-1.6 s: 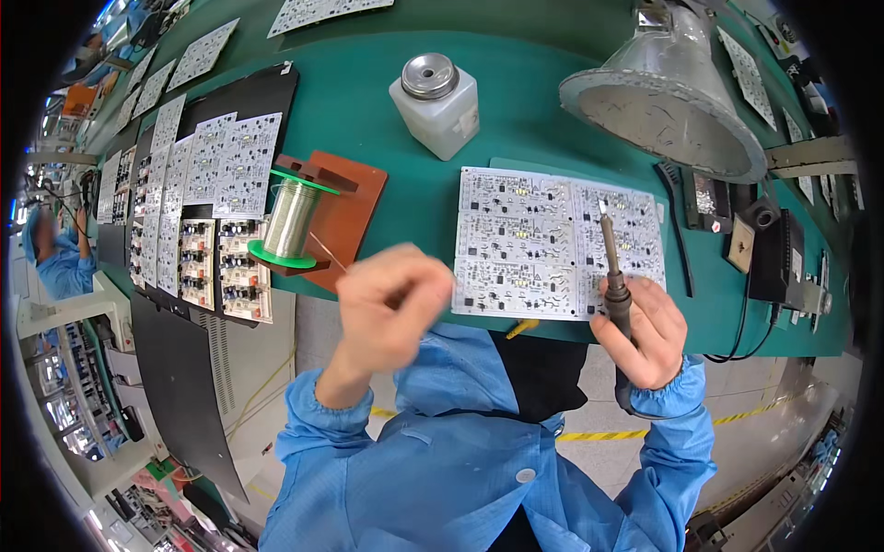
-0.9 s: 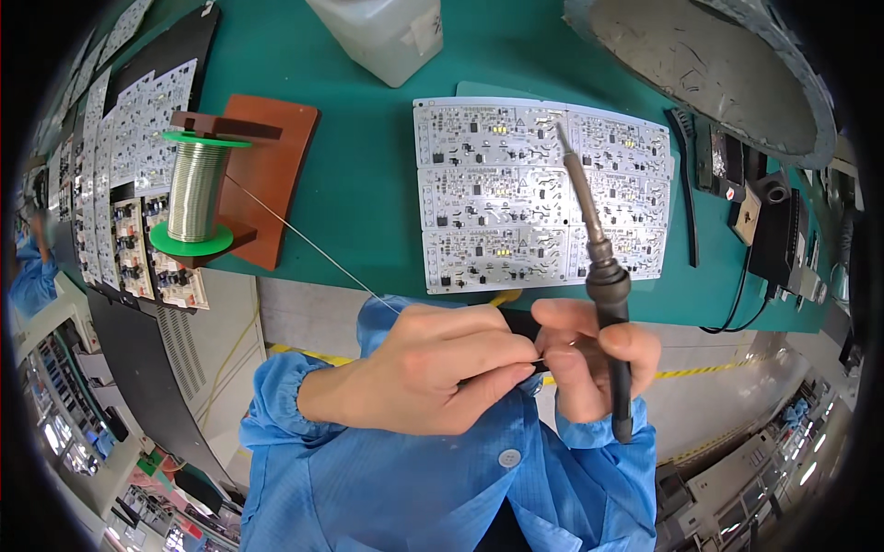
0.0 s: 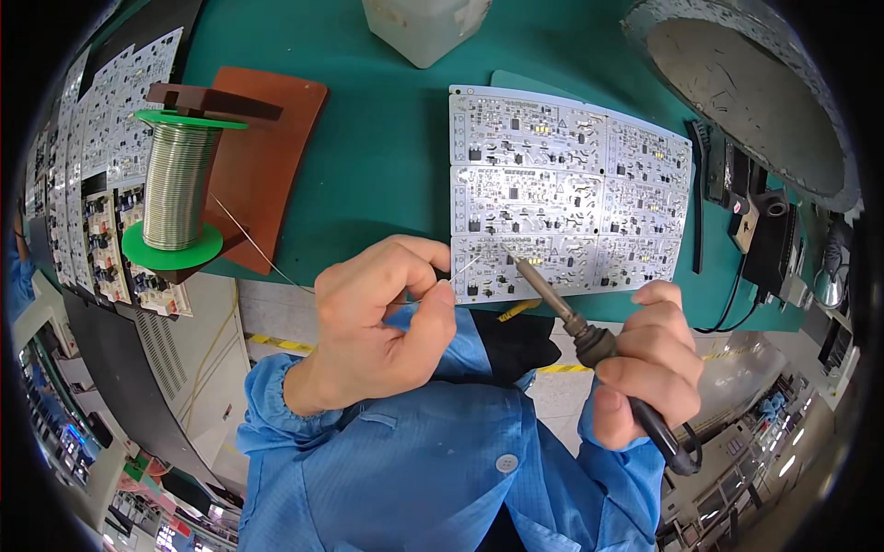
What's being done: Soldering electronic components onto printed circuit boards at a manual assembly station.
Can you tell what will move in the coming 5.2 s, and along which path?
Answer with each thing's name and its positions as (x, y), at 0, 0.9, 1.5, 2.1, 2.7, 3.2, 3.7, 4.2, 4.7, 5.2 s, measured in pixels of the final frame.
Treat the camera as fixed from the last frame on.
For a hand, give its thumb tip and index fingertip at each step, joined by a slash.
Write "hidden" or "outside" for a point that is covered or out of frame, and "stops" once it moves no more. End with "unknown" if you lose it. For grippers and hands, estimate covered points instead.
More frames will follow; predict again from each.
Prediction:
soldering iron: (594, 345) (567, 340) (565, 339) (612, 323) (609, 283) (587, 281) (744, 285) (735, 270) (703, 243) (696, 247)
solder wire strand: (283, 273) (282, 272) (284, 277) (268, 258) (265, 248) (263, 244) (254, 231) (272, 240) (272, 248) (267, 227)
left hand: (438, 289)/(424, 300) (439, 290)/(425, 299) (433, 289)/(426, 300) (436, 258)/(440, 249) (437, 218)/(437, 207) (430, 226)/(426, 218) (401, 208)/(405, 193) (406, 194)/(413, 175) (415, 207)/(420, 195) (396, 193)/(396, 188)
right hand: (592, 387)/(602, 367) (563, 378)/(569, 366) (569, 384)/(584, 357) (618, 373)/(632, 342) (614, 333)/(626, 303) (600, 330)/(605, 299) (741, 344)/(748, 295) (729, 276)/(745, 249) (656, 273)/(707, 250) (644, 284)/(698, 256)

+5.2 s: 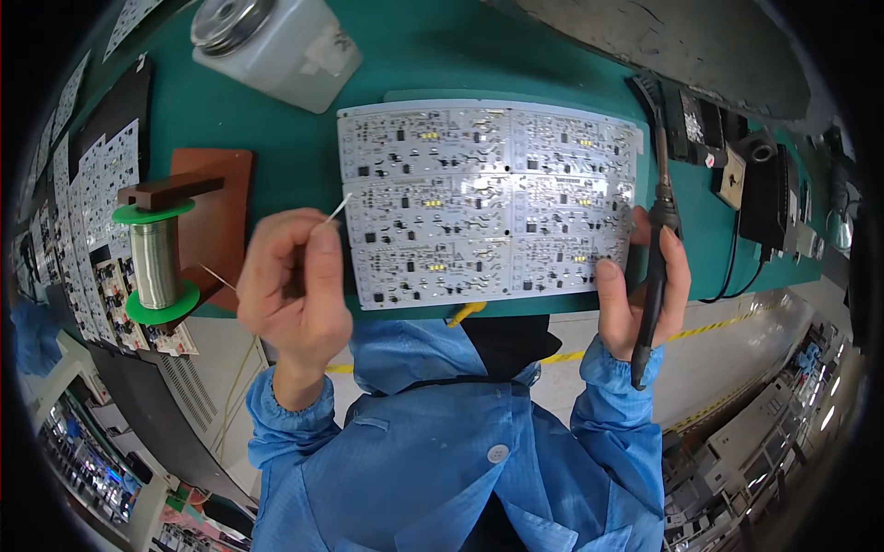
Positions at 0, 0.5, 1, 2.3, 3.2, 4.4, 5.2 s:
soldering iron: (663, 217) (609, 342) (599, 335) (609, 278) (628, 291) (602, 282) (704, 199)
solder wire strand: (224, 282) (313, 301) (314, 300) (300, 254) (296, 254) (295, 260) (321, 255)
left hand: (323, 231)/(321, 228) (483, 288)/(502, 285) (483, 278)/(502, 274) (477, 224)/(501, 208) (468, 226)/(494, 218) (475, 229)/(496, 215) (487, 230)/(533, 212)
right hand: (611, 267)/(666, 227) (606, 380)/(614, 368) (595, 383)/(593, 357) (608, 320)/(613, 295) (634, 339)/(635, 312) (606, 315)/(613, 295) (692, 219)/(706, 192)

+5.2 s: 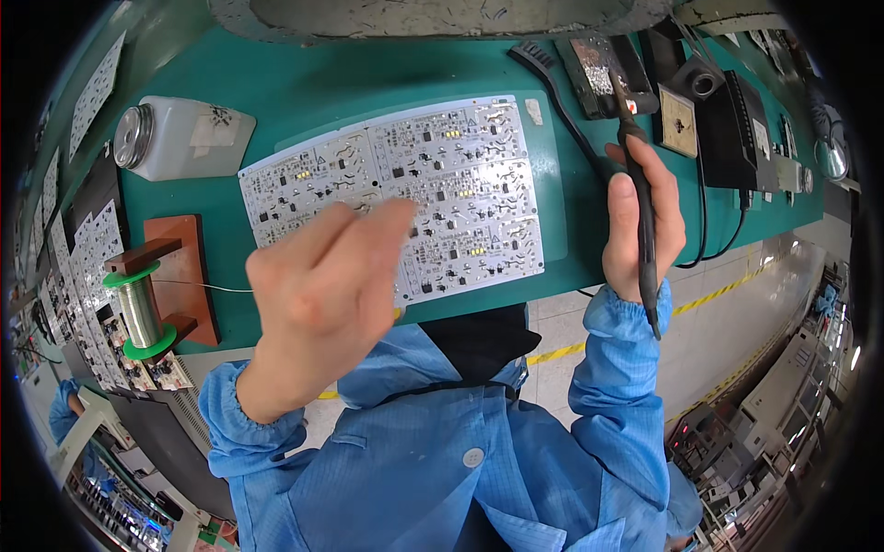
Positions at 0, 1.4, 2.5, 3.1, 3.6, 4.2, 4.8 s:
soldering iron: (633, 152) (645, 205) (650, 238) (657, 225) (655, 226) (660, 222) (656, 229)
solder wire strand: (228, 290) (232, 237) stops
white circuit board panel: (401, 204) (386, 300) (447, 342) (468, 314) (448, 310) (415, 290) (391, 292)
left hand: (376, 242)/(404, 217) (262, 330)/(182, 328) (339, 348)/(247, 331) (330, 324)/(263, 313) (308, 310)/(232, 286) (281, 297)/(218, 267) (265, 291)/(199, 246)
right hand: (621, 178)/(636, 145) (573, 299)/(646, 212) (578, 280)/(621, 260) (598, 266)/(633, 248) (588, 266)/(626, 240) (568, 272)/(631, 239) (550, 282)/(621, 242)

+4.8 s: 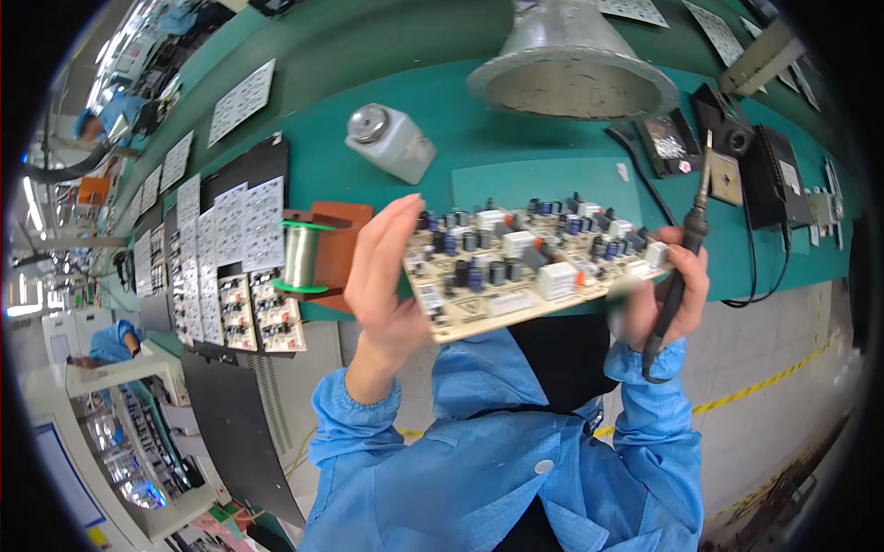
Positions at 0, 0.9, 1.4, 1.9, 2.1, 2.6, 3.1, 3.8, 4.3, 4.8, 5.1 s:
soldering iron: (693, 230) (704, 248) (674, 233) (661, 273) (689, 251) (675, 236) (705, 80) outside hidden hidden hidden
white circuit board panel: (532, 266) (507, 272) (505, 285) (420, 356) (216, 194) (326, 57) (334, 62) (328, 66) (312, 65) stops
white circuit board panel: (633, 10) (633, 10) (633, 10) (633, 10) (633, 10) (633, 10) (633, 10) outside outside (812, 306) (746, 323)
left hand: (444, 252)/(418, 202) (461, 267)/(391, 241) (433, 265)/(380, 225) (280, 310)/(272, 274) (152, 258)/(153, 249) (306, 57)/(257, 69) (352, 76)/(307, 72) (359, 80)/(311, 73) (342, 49)/(296, 18) (728, 321)/(736, 195) (717, 294)/(716, 267)
right hand: (631, 273)/(674, 242) (624, 303)/(679, 269) (597, 282)/(651, 255) (582, 335)/(637, 295) (620, 304)/(669, 270) (641, 280)/(668, 253) (685, 67)/(684, 51) (652, 12)/outside unknown

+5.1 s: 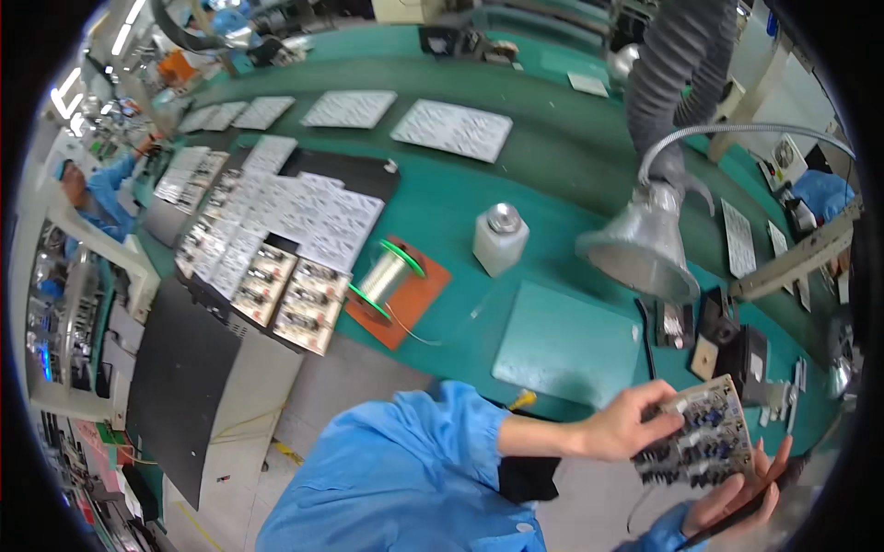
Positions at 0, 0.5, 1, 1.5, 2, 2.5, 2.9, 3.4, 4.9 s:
soldering iron: (767, 494) (669, 467) (602, 382) (557, 402) (538, 405) (535, 401) (553, 372) (546, 365) (659, 377)
solder wire strand: (449, 338) (449, 338) (396, 316) (399, 340) (396, 345) (397, 341) (403, 325) (403, 326) (404, 311)
white circuit board panel: (695, 435) (663, 363) (557, 352) (552, 346) stops
left hand: (675, 423)/(678, 406) (568, 359)/(567, 305) (470, 334)/(477, 326) (473, 379)/(470, 376) (472, 381)/(465, 382) (471, 378)/(465, 377) (481, 346)/(480, 342) (482, 344)/(481, 340) (482, 325)/(481, 323)
right hand: (749, 483)/(780, 473) (641, 444)/(677, 433) (583, 411)/(587, 399) (555, 430)/(563, 410) (538, 426)/(539, 415) (535, 421)/(535, 411) (553, 396)/(557, 381) (546, 385)/(550, 370) (660, 400)/(665, 381)

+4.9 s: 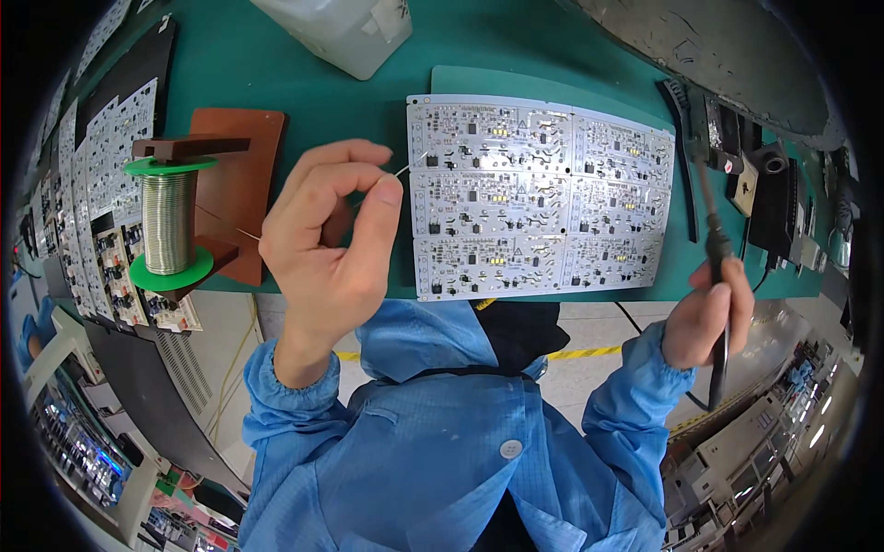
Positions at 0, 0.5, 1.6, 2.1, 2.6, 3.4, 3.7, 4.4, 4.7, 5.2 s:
soldering iron: (718, 248) (544, 183) (688, 284) (731, 209) (681, 227) (615, 324) (615, 326) (650, 272) (641, 265) (653, 273)
solder wire strand: (243, 232) (253, 216) (267, 235) (259, 244) (363, 190) (334, 239) (332, 237) (335, 188) (337, 185) (330, 188)
left hand: (387, 188)/(384, 186) (403, 151)/(395, 158) (427, 244)/(429, 228) (387, 225)/(380, 228) (362, 209)/(356, 205) (502, 265)/(515, 261) (501, 264)/(515, 257) (517, 206)/(535, 202) (516, 200)/(534, 197) (505, 211)/(524, 207)
right hand: (721, 294)/(726, 254) (557, 240)/(565, 194) (698, 335)/(700, 295) (720, 227)/(733, 201) (632, 271)/(679, 239) (616, 363)/(614, 347) (615, 361)/(614, 346) (653, 313)/(655, 291) (643, 304)/(647, 282) (660, 318)/(662, 289)

